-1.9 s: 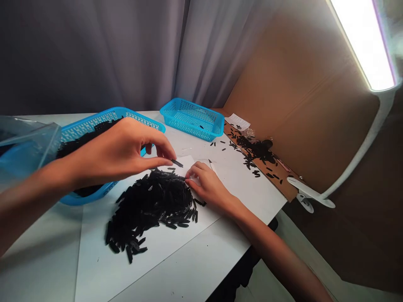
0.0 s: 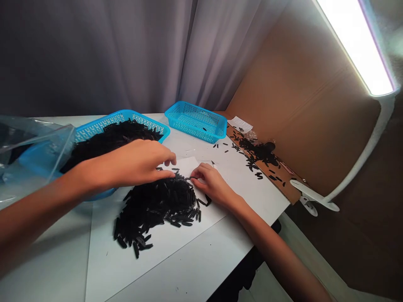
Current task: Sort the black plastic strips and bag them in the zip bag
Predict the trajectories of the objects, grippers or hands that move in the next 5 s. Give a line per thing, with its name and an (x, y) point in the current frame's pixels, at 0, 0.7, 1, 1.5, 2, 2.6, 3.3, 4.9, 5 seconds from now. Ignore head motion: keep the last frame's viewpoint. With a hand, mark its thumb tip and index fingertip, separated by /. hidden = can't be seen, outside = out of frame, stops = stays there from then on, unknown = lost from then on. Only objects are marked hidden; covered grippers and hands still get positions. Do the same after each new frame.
black plastic strip: (188, 179) (208, 174) (213, 177) (217, 176) (249, 141) (216, 172) (220, 178) hidden hidden
right hand: (194, 179)/(192, 180) (207, 176)/(208, 174) (218, 178)/(213, 177) (220, 176)/(217, 176) (255, 142)/(252, 145) (220, 176)/(226, 162) (219, 185)/(234, 170) (212, 199)/(211, 201) (211, 196)/(211, 199)

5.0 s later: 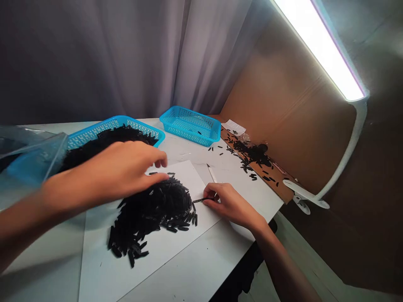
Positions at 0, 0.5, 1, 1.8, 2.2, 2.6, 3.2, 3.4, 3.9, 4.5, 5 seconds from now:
black plastic strip: (199, 200) (199, 181) (206, 188) (206, 186) (187, 164) hidden hidden hidden hidden hidden hidden
black plastic strip: hidden hidden hidden hidden hidden (195, 181) (201, 180) (202, 180) (204, 181) (205, 183) hidden
left hand: (167, 175)/(162, 168) (196, 186)/(199, 184) (198, 185)/(203, 187) (202, 184)/(201, 195) (180, 159)/(176, 165) (186, 175)/(190, 166) (191, 178)/(193, 180) (192, 178)/(194, 182) (203, 177)/(201, 193) (205, 181)/(206, 193) (140, 125)/(133, 125)
right hand: (207, 199)/(206, 202) (200, 187)/(197, 183) (208, 191)/(206, 188) (209, 186)/(206, 191) (207, 181)/(205, 178) (198, 178)/(199, 167) (203, 181)/(201, 185) (205, 179)/(203, 184) (210, 176)/(207, 189) (209, 176)/(207, 185) (208, 200)/(206, 199)

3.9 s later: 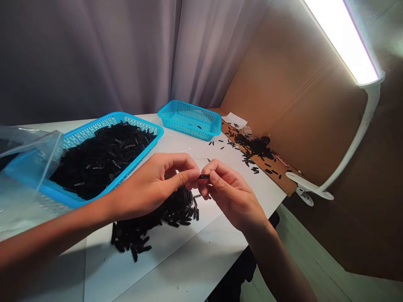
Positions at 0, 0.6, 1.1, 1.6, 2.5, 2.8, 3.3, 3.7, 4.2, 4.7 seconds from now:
black plastic strip: (207, 197) (207, 197) (206, 194) (206, 187) (208, 179) (209, 180) (206, 179) hidden hidden hidden
black plastic strip: (197, 196) (197, 196) (197, 196) (197, 196) (197, 196) (197, 196) (197, 196) (197, 196) (201, 182) (201, 175)
left hand: (203, 171)/(202, 188) (205, 175)/(206, 188) (137, 120)/(130, 121) (200, 186)/(206, 185) (199, 181)/(202, 178) (200, 183)/(202, 181) (192, 174)/(198, 177) unknown
right hand: (210, 170)/(207, 184) (209, 171)/(208, 180) (210, 195)/(208, 194) (208, 190)/(211, 183) (211, 182)/(210, 180) (213, 177)/(209, 184) (210, 181)/(205, 183) (202, 195)/(199, 195) (200, 187)/(203, 183) (203, 176)/(203, 181)

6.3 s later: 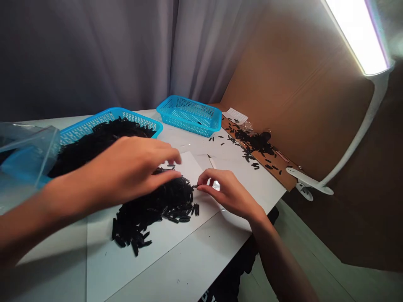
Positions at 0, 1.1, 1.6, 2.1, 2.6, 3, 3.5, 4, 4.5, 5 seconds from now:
black plastic strip: (195, 186) (201, 175) hidden hidden hidden hidden hidden hidden hidden hidden
black plastic strip: hidden hidden hidden (194, 182) (200, 173) (201, 172) (201, 172) (199, 166) stops
left hand: (178, 174)/(176, 165) (195, 178)/(192, 177) (134, 121)/(118, 122) (182, 175)/(184, 165) (192, 171)/(194, 173) (192, 171)/(195, 171) (195, 174)/(197, 172) (194, 168)/(193, 166) (191, 163)/(195, 159) (192, 164)/(192, 164)
right hand: (198, 186)/(199, 189) (204, 174)/(201, 178) (199, 192)/(193, 188) (196, 184)/(195, 185) (199, 178)/(201, 176) (204, 173)/(201, 175) (204, 170)/(201, 173) (202, 169)/(203, 165) (203, 164)/(202, 169) (203, 163)/(201, 166)

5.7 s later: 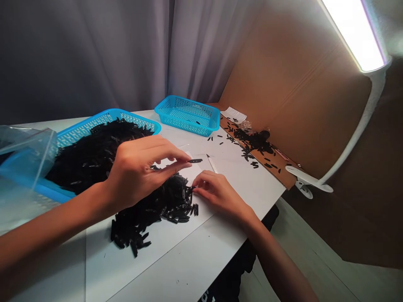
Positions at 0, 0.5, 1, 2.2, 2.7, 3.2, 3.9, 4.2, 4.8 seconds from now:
black plastic strip: hidden (195, 184) (183, 139) (193, 125) (193, 129) (187, 129) (191, 134) (192, 135) (186, 134)
left hand: (188, 161)/(188, 164) (161, 138)/(153, 128) (170, 138)/(170, 138) (175, 134)/(175, 123) (189, 131)/(190, 129) (184, 130)/(182, 128) (187, 134)/(186, 133) (187, 133)/(185, 137) (181, 125)/(178, 133)
right hand: (194, 189)/(193, 190) (195, 182)/(199, 181) (184, 138)/(191, 137) (199, 122)/(198, 122) (198, 129)/(199, 129) (199, 125)/(193, 138) (197, 130)/(195, 142) (196, 130)/(198, 144) (194, 131)/(192, 143)

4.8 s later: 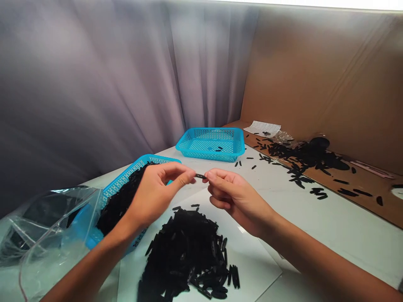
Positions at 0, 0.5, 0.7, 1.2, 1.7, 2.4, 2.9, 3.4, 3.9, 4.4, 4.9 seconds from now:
black plastic strip: hidden hidden hidden (201, 179) (201, 176) (202, 176) (202, 177) (203, 178) (207, 185) (212, 190) hidden
left hand: (192, 168)/(192, 175) (202, 191)/(205, 187) (202, 188)/(205, 187) (198, 180)/(197, 178) (197, 179)/(196, 176) (197, 175)/(196, 180) (198, 175)/(198, 181) (198, 177)/(199, 182) (204, 183)/(204, 193) (207, 190)/(207, 196) (206, 194)/(205, 188)
right hand: (206, 172)/(209, 185) (199, 185)/(190, 175) (201, 183)/(191, 167) (203, 176)/(200, 184) (203, 176)/(200, 179) (206, 173)/(206, 183) (206, 175)/(206, 183) (206, 176)/(206, 183) (211, 179)/(211, 189) (214, 181)/(213, 190) (257, 133)/(251, 136)

